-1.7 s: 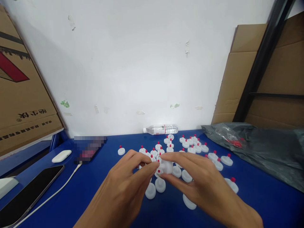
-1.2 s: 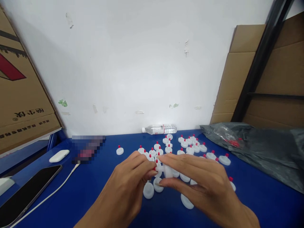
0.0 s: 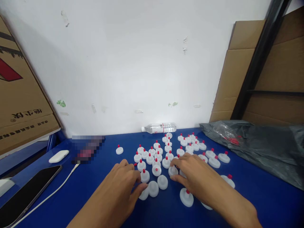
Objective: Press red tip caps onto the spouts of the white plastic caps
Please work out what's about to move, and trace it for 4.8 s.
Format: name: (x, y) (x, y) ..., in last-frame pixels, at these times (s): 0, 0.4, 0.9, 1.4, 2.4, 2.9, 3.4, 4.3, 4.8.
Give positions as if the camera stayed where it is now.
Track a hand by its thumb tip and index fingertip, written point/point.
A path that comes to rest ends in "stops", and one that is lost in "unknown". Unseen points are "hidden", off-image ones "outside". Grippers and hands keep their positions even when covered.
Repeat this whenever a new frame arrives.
white plastic spout cap: (173, 171) (173, 171) (172, 168) (164, 157) (164, 165) (168, 161) (175, 175) stops
white plastic spout cap: (162, 182) (162, 182) (162, 182) (162, 182) (162, 182) (162, 182) (162, 182) (161, 174) (165, 163)
small red tip cap: hidden (125, 171) (126, 170) (146, 157) (155, 162) (160, 163) hidden hidden hidden
small red tip cap: hidden hidden hidden hidden hidden hidden (127, 166) (154, 168) (153, 163)
left hand: (140, 181)/(138, 190) (123, 172)/(127, 171) (120, 169)/(125, 175) (143, 158)/(147, 162) (150, 163)/(156, 175) (132, 158)/(135, 166) (120, 169)/(124, 170) (148, 169)/(155, 171) (153, 166)/(160, 167)
right hand: (176, 175)/(172, 169) (173, 177)/(172, 171) (175, 171)/(173, 168) (162, 164)/(158, 153) (162, 175)/(158, 156) (164, 163)/(162, 164) (173, 170)/(170, 166) (166, 174)/(162, 176) (162, 165)/(156, 161)

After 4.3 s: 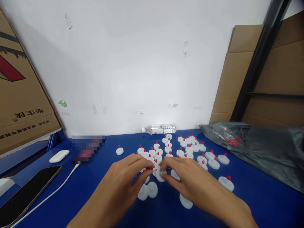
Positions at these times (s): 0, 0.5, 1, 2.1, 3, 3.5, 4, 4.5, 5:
white plastic spout cap: (161, 175) (165, 164) (164, 161) (168, 175) (167, 185) stops
white plastic spout cap: (152, 189) (152, 189) (152, 189) (152, 189) (152, 189) (155, 193) (163, 165) (163, 168) (163, 168)
small red tip cap: (154, 168) (154, 163) (154, 159) (163, 171) hidden hidden hidden hidden hidden
small red tip cap: hidden hidden hidden (135, 165) (135, 165) (137, 161) (152, 162) hidden hidden
left hand: (149, 169)/(156, 171) (154, 166)/(160, 167) (152, 159)/(157, 160) (122, 162)/(128, 161) (129, 168)/(130, 174) (134, 162)/(136, 165) (146, 164)/(153, 166) (151, 172)/(160, 173) (152, 169)/(159, 172)
right hand: (166, 175)/(162, 176) (162, 165)/(157, 161) (162, 168)/(154, 152) (163, 176)/(164, 176) (158, 193)/(153, 188) (155, 192)/(155, 194) (158, 167)/(155, 167) (159, 170)/(154, 165) (159, 172)/(152, 162)

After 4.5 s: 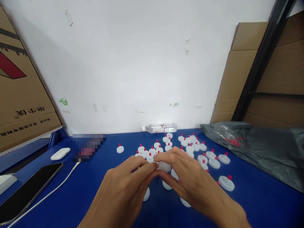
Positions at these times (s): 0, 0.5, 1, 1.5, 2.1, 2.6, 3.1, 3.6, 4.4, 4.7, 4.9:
white plastic spout cap: (163, 167) (164, 166) (161, 166) (160, 170) (162, 166) (164, 176) (161, 186) (156, 193) stops
small red tip cap: hidden hidden hidden hidden (155, 164) (160, 172) (158, 182) (156, 187) stops
small red tip cap: hidden hidden hidden hidden hidden hidden hidden hidden hidden (140, 156) (150, 154)
left hand: (151, 170)/(160, 171) (153, 168)/(160, 171) (148, 165)/(153, 168) (146, 167)/(152, 179) (148, 166)/(149, 172) (128, 170)/(137, 166) (129, 168)/(134, 173) (128, 167)/(131, 172) (135, 157)/(137, 158) (135, 156)/(137, 158) (143, 158)/(147, 162)
right hand: (159, 169)/(154, 163) (159, 170)/(153, 161) (161, 170)/(146, 157) (164, 178)/(144, 160) (160, 167)/(153, 162) (156, 176)/(158, 178) (157, 187)/(155, 186) (160, 170)/(153, 172) (177, 151)/(172, 154) (199, 139)/(195, 141) (213, 136)/(208, 137)

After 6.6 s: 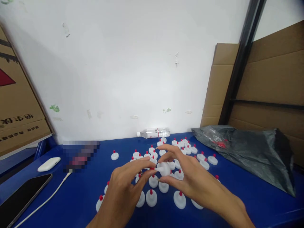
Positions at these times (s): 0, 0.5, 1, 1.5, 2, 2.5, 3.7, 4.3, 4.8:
white plastic spout cap: (164, 168) (161, 172) (174, 165) (188, 152) stops
small red tip cap: (155, 168) (151, 169) (164, 161) hidden hidden hidden hidden hidden hidden
left hand: (156, 168)/(156, 168) (147, 169)/(151, 182) (138, 165)/(143, 170) (126, 162)/(123, 173) (123, 163)/(122, 167) (120, 163)/(121, 162) (118, 153)/(118, 151) (117, 160)/(111, 150) unknown
right hand: (162, 180)/(158, 148) (162, 178)/(151, 166) (170, 172)/(167, 161) (186, 148)/(184, 152) (186, 146)/(183, 147) (189, 142)/(186, 144) (225, 135)/(247, 164) (216, 135)/(233, 161) (209, 137)/(227, 160)

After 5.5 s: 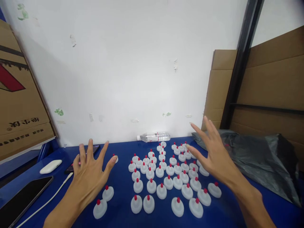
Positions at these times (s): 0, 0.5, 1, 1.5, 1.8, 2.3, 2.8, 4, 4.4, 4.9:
left hand: (112, 156)/(105, 143) (90, 140)/(102, 134) (101, 149)/(98, 145) (103, 151)/(100, 146) (104, 149)/(102, 143) (105, 150)/(103, 143) (105, 153)/(103, 147) (104, 150)/(101, 144) (104, 150)/(101, 145) (107, 148)/(104, 143)
right hand: (189, 146)/(191, 126) (169, 131)/(169, 110) (188, 129)/(186, 124) (185, 131)/(187, 127) (185, 128)/(187, 123) (183, 128)/(185, 122) (182, 132)/(184, 127) (183, 128)/(186, 122) (181, 129)/(183, 123) (182, 130)/(184, 124)

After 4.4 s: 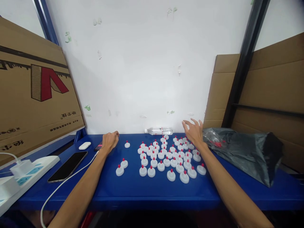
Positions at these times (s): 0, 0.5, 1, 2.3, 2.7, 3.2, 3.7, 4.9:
right hand: (181, 125)/(184, 120) (182, 126)/(185, 121) (182, 126)/(185, 122) (181, 128)/(184, 124) (180, 128)/(182, 125) (178, 131)/(179, 128) (190, 127)/(192, 125) (167, 137)/(166, 134)

